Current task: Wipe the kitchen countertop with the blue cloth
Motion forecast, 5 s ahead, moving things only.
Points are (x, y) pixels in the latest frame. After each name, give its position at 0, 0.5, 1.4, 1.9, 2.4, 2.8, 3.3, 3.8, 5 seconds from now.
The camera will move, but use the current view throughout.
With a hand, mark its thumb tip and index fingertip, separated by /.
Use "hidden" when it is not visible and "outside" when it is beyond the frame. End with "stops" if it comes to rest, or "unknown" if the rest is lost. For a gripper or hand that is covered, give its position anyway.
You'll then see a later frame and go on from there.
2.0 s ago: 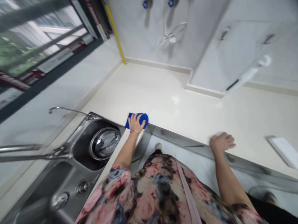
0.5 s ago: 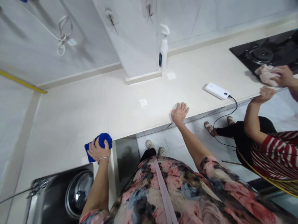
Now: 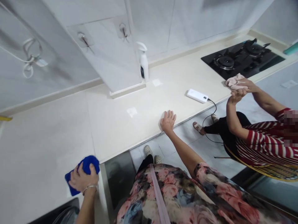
blue cloth: (82, 174) (86, 152) (138, 114) (143, 114) (155, 107) (155, 107) (177, 113) (181, 106) (159, 71)
left hand: (91, 164)/(82, 162) (95, 143)/(86, 141) (145, 114)/(143, 108) (150, 113)/(148, 107) (156, 105)/(158, 100) (139, 105)/(138, 99) (145, 101)/(142, 96) (144, 102)/(141, 97) (141, 106)/(140, 99)
right hand: (163, 119)/(165, 112) (163, 120)/(164, 112) (163, 119)/(164, 111) (162, 118)/(164, 111) (164, 113)/(168, 104) (149, 109)/(149, 102) (172, 114)/(174, 107) (175, 109)/(176, 102) (152, 70)/(155, 67)

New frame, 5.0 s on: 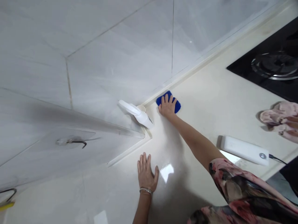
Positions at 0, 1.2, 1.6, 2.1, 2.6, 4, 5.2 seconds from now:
blue cloth: (168, 102) (184, 136) (192, 97) (167, 106) (175, 141) (204, 191) (204, 192)
left hand: (154, 166)/(150, 155) (154, 163)/(149, 152) (153, 166)/(149, 154) (153, 166)/(149, 155) (153, 162)/(149, 152) (91, 196)/(83, 193) (148, 174)/(137, 164)
right hand: (158, 104)/(162, 97) (176, 141)/(173, 131) (183, 97)/(187, 90) (158, 110)/(158, 102) (165, 146)/(164, 135) (194, 194)/(189, 177) (195, 189)/(192, 178)

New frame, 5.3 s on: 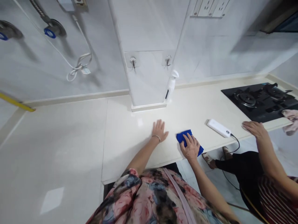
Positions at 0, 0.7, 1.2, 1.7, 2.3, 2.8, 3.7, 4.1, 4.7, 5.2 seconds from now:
blue cloth: (189, 142) (189, 141) (188, 141) (188, 122) (173, 110) (163, 128) (187, 139) (184, 139) (175, 113) (172, 108)
left hand: (167, 131)/(163, 122) (123, 131)/(121, 126) (120, 121)/(113, 118) stops
right hand: (184, 141)/(184, 135) (183, 140)/(183, 134) (183, 140)/(183, 134) (182, 119)/(185, 115) (167, 109)/(168, 104) (157, 130)/(156, 122) (217, 140)/(221, 132) (183, 139)/(181, 132) (171, 112)/(172, 107) (168, 107)/(169, 103)

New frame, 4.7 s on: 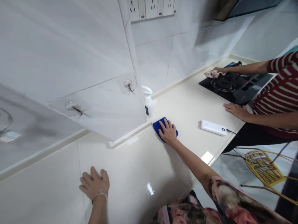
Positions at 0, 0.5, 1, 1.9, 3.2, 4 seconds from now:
blue cloth: (165, 129) (160, 124) (156, 159) (151, 138) (117, 164) (105, 139)
left hand: (101, 171)/(92, 169) (101, 171)/(91, 170) (101, 171)/(92, 169) (91, 183)/(80, 181) (94, 184)/(83, 182) (96, 185)/(83, 183)
right hand: (160, 130)/(160, 122) (155, 125)/(154, 119) (150, 168)/(148, 155) (143, 139)/(148, 131) (114, 174)/(107, 167) (98, 143)/(100, 133)

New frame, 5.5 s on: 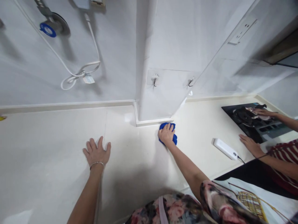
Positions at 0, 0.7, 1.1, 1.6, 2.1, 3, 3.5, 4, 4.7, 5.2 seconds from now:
blue cloth: (168, 134) (162, 150) (168, 129) (156, 130) (131, 141) (172, 139) (159, 134) (152, 167) (195, 162) (195, 163)
left hand: (109, 143)/(101, 138) (108, 143)/(100, 139) (108, 144)/(100, 139) (109, 144)/(101, 139) (108, 144)/(101, 139) (108, 144)/(101, 139) (109, 143)/(101, 139) (108, 142)/(101, 137) (109, 146)/(101, 141) (149, 172)/(141, 162)
right hand: (162, 130)/(166, 123) (155, 147)/(152, 140) (168, 123)/(169, 120) (152, 125)/(152, 124) (124, 140)/(121, 138) (166, 141)/(169, 133) (151, 135)/(155, 126) (148, 180)/(144, 164) (189, 163)/(191, 153) (188, 163)/(190, 153)

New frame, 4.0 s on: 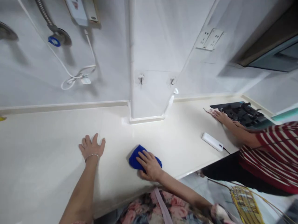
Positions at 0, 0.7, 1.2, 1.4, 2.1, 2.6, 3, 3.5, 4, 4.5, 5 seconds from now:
blue cloth: (144, 160) (185, 155) (185, 155) (185, 156) (178, 156) (127, 162) (129, 161) (111, 138) (122, 114) (122, 120) (146, 155)
left hand: (104, 138)/(96, 135) (104, 143)/(97, 139) (142, 166)/(135, 156) (143, 167)/(136, 158) (145, 170)/(138, 159) (131, 168)/(128, 158) (144, 168)/(140, 154) (120, 139)/(119, 131) (128, 112)/(127, 109) (128, 122)/(128, 117) (156, 163)/(155, 151)
right hand: (141, 172)/(137, 158) (179, 156)/(181, 147) (178, 156)/(180, 146) (179, 156)/(180, 147) (178, 158)/(177, 152) (140, 168)/(134, 158) (166, 162)/(162, 156) (170, 168)/(167, 157) (171, 171)/(168, 159) (170, 167)/(167, 156) (170, 165)/(166, 156)

